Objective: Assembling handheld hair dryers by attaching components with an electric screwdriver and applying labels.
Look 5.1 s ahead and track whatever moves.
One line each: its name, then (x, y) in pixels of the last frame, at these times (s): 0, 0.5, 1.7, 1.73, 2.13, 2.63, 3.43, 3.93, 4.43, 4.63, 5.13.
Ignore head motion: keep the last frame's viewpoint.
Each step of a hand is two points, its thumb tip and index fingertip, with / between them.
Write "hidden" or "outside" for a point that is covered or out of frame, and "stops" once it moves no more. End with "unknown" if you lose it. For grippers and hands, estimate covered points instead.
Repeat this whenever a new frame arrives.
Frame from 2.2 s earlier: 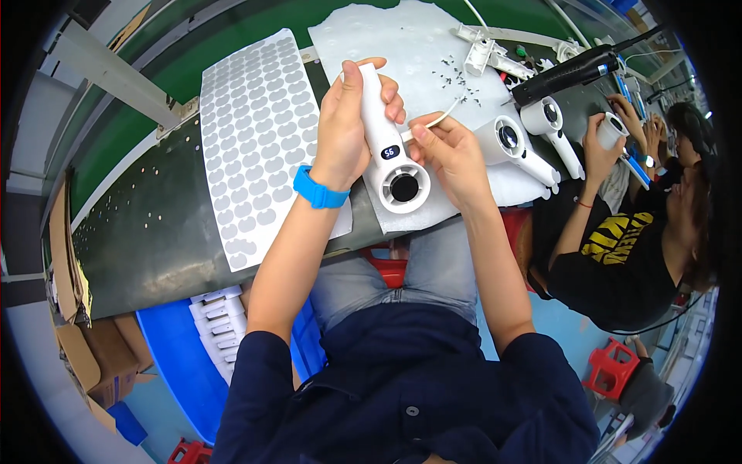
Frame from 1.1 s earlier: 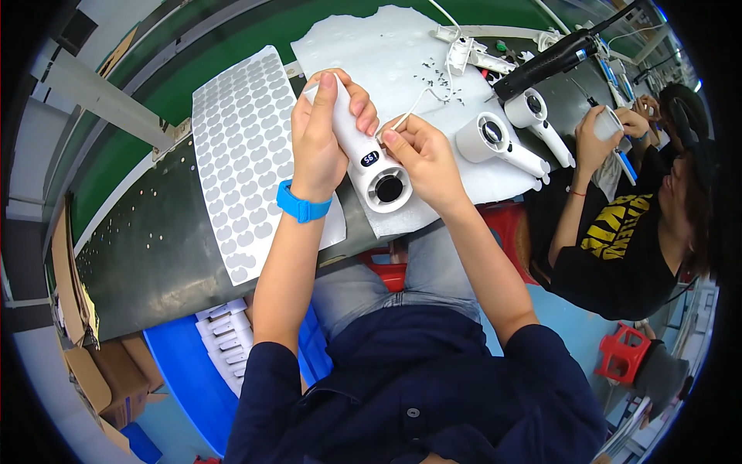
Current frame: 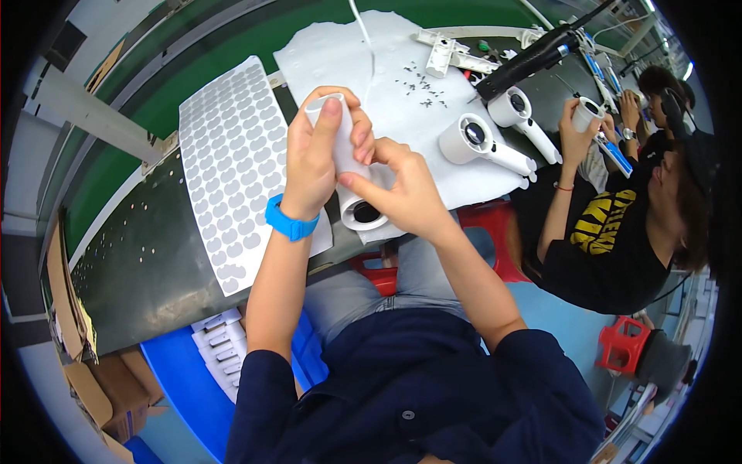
white hair dryer with lit display: (351, 168) (372, 152) (394, 181) (392, 181) (392, 187) (431, 195) (637, 186) (640, 184) (355, 243) (331, 276) (216, 413)
left hand: (330, 96)/(356, 104) (399, 152)/(390, 126) (419, 243)/(400, 211) (419, 243)/(400, 211) (415, 247)/(395, 212) (433, 267)/(414, 232) (379, 256)/(385, 244) (375, 255)/(384, 247) (316, 254)/(318, 226) (285, 273)/(289, 244) (205, 429)/(204, 420)
right hand: (348, 180)/(362, 166) (443, 172)/(432, 169) (426, 173)/(376, 192) (425, 174)/(376, 194) (418, 178)/(369, 200) (487, 195)/(417, 191) (657, 388)/(683, 331) (660, 359)/(670, 327) (382, 231)/(342, 246) (355, 260)/(329, 275) (321, 346)/(301, 333)

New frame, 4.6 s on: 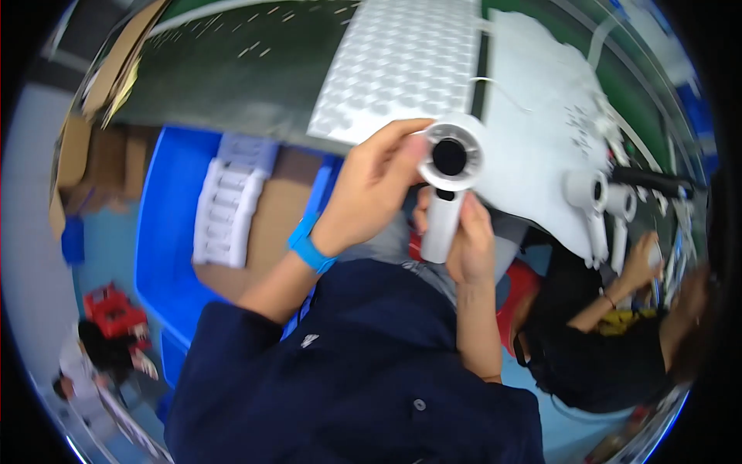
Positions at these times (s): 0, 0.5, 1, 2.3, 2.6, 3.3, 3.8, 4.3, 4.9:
white hair dryer with lit display: (446, 189) (180, 234) (225, 267) hidden hidden hidden hidden hidden hidden
white hair dryer: (592, 209) (592, 209) (592, 209) (592, 209) (594, 214) (557, 188) (538, 177) (534, 172) (537, 159)
gray oval label: hidden hidden hidden (597, 271) (576, 266) (502, 249) (495, 243) (497, 236) (513, 230)
left hand: (427, 146)/(439, 132) (155, 240)/(161, 232) (228, 275)/(216, 266) (248, 175)/(223, 161) (441, 171)/(459, 153) (560, 181)/(560, 151) (540, 174)/(541, 152) (538, 174)/(539, 153) (527, 155)/(550, 145)
right hand: (471, 195)/(434, 189) (359, 246)/(345, 221) (388, 231)/(375, 227) (539, 302)/(543, 297) (585, 236)/(600, 217) (535, 202)/(561, 196) (533, 195)/(519, 183) (530, 190)/(521, 178) (540, 230)/(564, 205)

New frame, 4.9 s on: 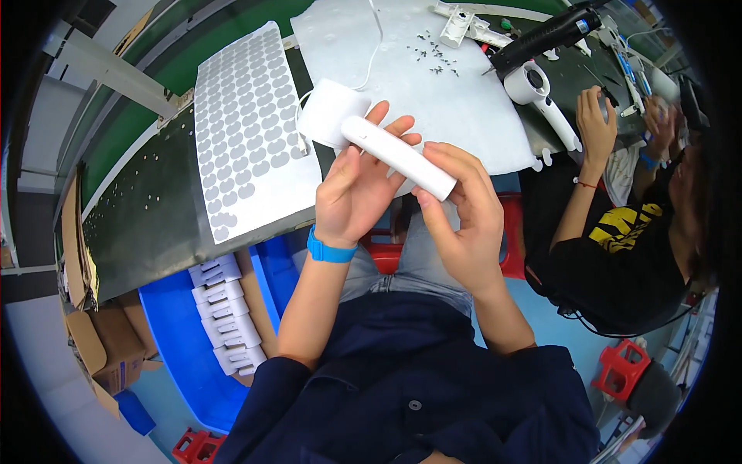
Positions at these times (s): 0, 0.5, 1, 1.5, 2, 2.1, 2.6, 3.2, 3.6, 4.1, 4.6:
white hair dryer: (369, 138) (375, 146) (402, 119) (412, 110) (412, 110) (412, 110) (412, 110) (412, 110) (412, 110) (412, 110) (411, 83)
white charging cable: (364, 81) (364, 81) (364, 81) (315, 103) (334, 66) stops
black electric screwdriver: (544, 39) (544, 39) (544, 39) (544, 39) (544, 39) (543, 39) (570, 44) (612, 60) (622, 72) (626, 82) (638, 93)
gray oval label: (413, 207) (416, 194) (483, 110) (475, 112) (475, 112) (475, 112) (475, 112) (475, 112) (475, 112) (453, 78) (432, 49)
small black screw: hidden hidden hidden hidden hidden hidden hidden (484, 83) (494, 89) (494, 99) (521, 103)
left hand: (352, 146)/(384, 108) (346, 141)/(386, 122) (315, 151)/(315, 153) (319, 131)/(311, 127) (289, 75)/(279, 62) (368, 75)/(368, 59) (420, 70)/(421, 71) (475, 86)/(470, 82) (484, 92)/(481, 89) (490, 110)/(488, 96) (418, 102)/(417, 67)
right hand: (425, 194)/(429, 154) (401, 192)/(412, 144) (469, 111)/(456, 109) (478, 130)/(489, 116) (545, 47)/(569, 54) (520, 28)/(562, 43) (548, 20)/(570, 29) (630, 39)/(621, 16) (644, 52)/(637, 24) (619, 42)/(633, 40) (647, 62)/(649, 49)

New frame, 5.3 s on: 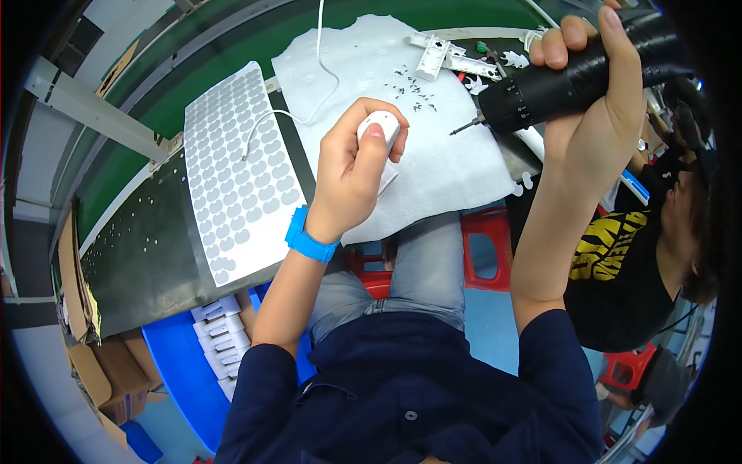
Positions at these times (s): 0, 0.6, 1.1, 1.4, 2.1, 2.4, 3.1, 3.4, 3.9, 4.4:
white hair dryer: (380, 145) (381, 140) (381, 145) (381, 146) (388, 136) (318, 120) (380, 68) (369, 166) (392, 216) (405, 217)
black electric screwdriver: (580, 77) (471, 25) (459, 37) (451, 38) (461, 31) (611, 95) (612, 119) (597, 105) (585, 119) (590, 120)
gray oval label: (408, 121) (416, 157) (419, 160) (420, 161) (394, 118) (385, 104) (354, 95) (334, 90) (341, 136) (346, 144)
small black screw: (453, 132) (377, 117) (375, 119) (371, 121) hidden hidden hidden hidden hidden hidden
small black screw: hidden hidden hidden hidden hidden hidden hidden (395, 106) (414, 149) (422, 144)
left hand: (372, 126)/(390, 136) (396, 143)/(404, 134) (399, 146)/(407, 131) (402, 147)/(409, 135) (404, 142)/(408, 129) (378, 107)/(371, 99) (385, 79)/(382, 77) (385, 109)/(390, 107) (397, 152)/(412, 152) (407, 154)/(425, 148)
right hand: (602, 7)/outside outside outside outside outside (673, 79)/(643, 25) (658, 89)/(632, 47) (654, 67)/(619, 14) unknown

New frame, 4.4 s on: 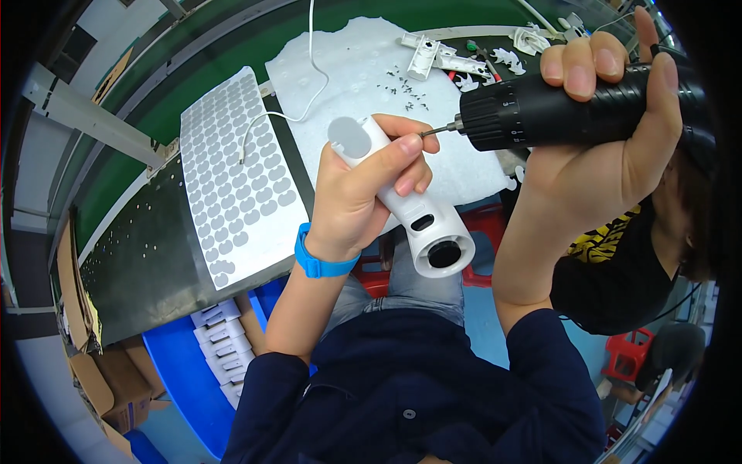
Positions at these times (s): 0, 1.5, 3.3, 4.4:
white hair dryer: (407, 203) (398, 113) (389, 113) (396, 162)
black electric screwdriver: (580, 107) (461, 20) (509, 66) (507, 78)
gray oval label: (349, 137) hidden hidden (420, 154)
small black screw: (422, 135) (367, 102) (380, 111) (387, 166)
left hand: (407, 144)/(425, 139) (408, 109)/(406, 93) (400, 106)/(407, 97) (434, 167)/(422, 161)
right hand: (680, 83)/(635, 20) outside (485, 61)/(509, 52) (443, 147)/(443, 155)

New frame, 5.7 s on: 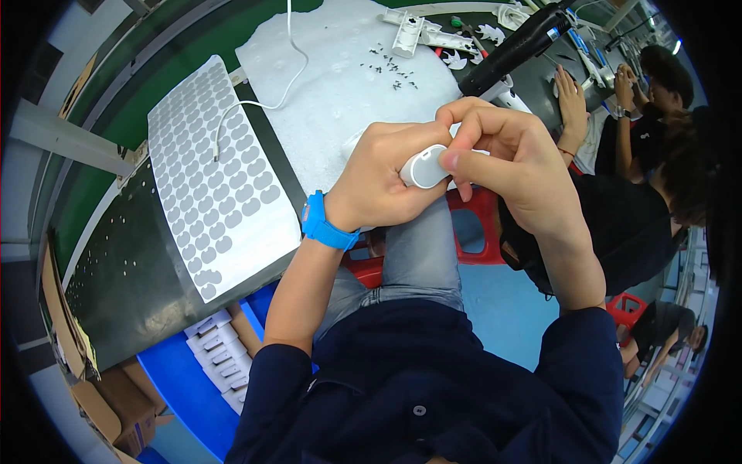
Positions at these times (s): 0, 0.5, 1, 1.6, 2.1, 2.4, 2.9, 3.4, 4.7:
white hair dryer: (417, 167) (419, 169) (427, 172) (403, 153) (409, 161) (411, 162) stops
gray oval label: (429, 167) (429, 171) (440, 175) (419, 154) (418, 163) (419, 165) (424, 168) (426, 170) (422, 163)
left hand: (450, 176)/(455, 166) (451, 177)/(450, 167) (455, 186)/(455, 169) (434, 163)/(432, 150) (437, 171)/(440, 157) (438, 174)/(442, 158) stops
right hand: (448, 163)/(453, 165) (444, 163)/(460, 168) (454, 169)/(473, 176) (442, 147)/(439, 150) (439, 154)/(440, 156) (439, 160)/(443, 160) (440, 165)/(446, 162) (442, 165)/(450, 162) (405, 180)/(473, 160)

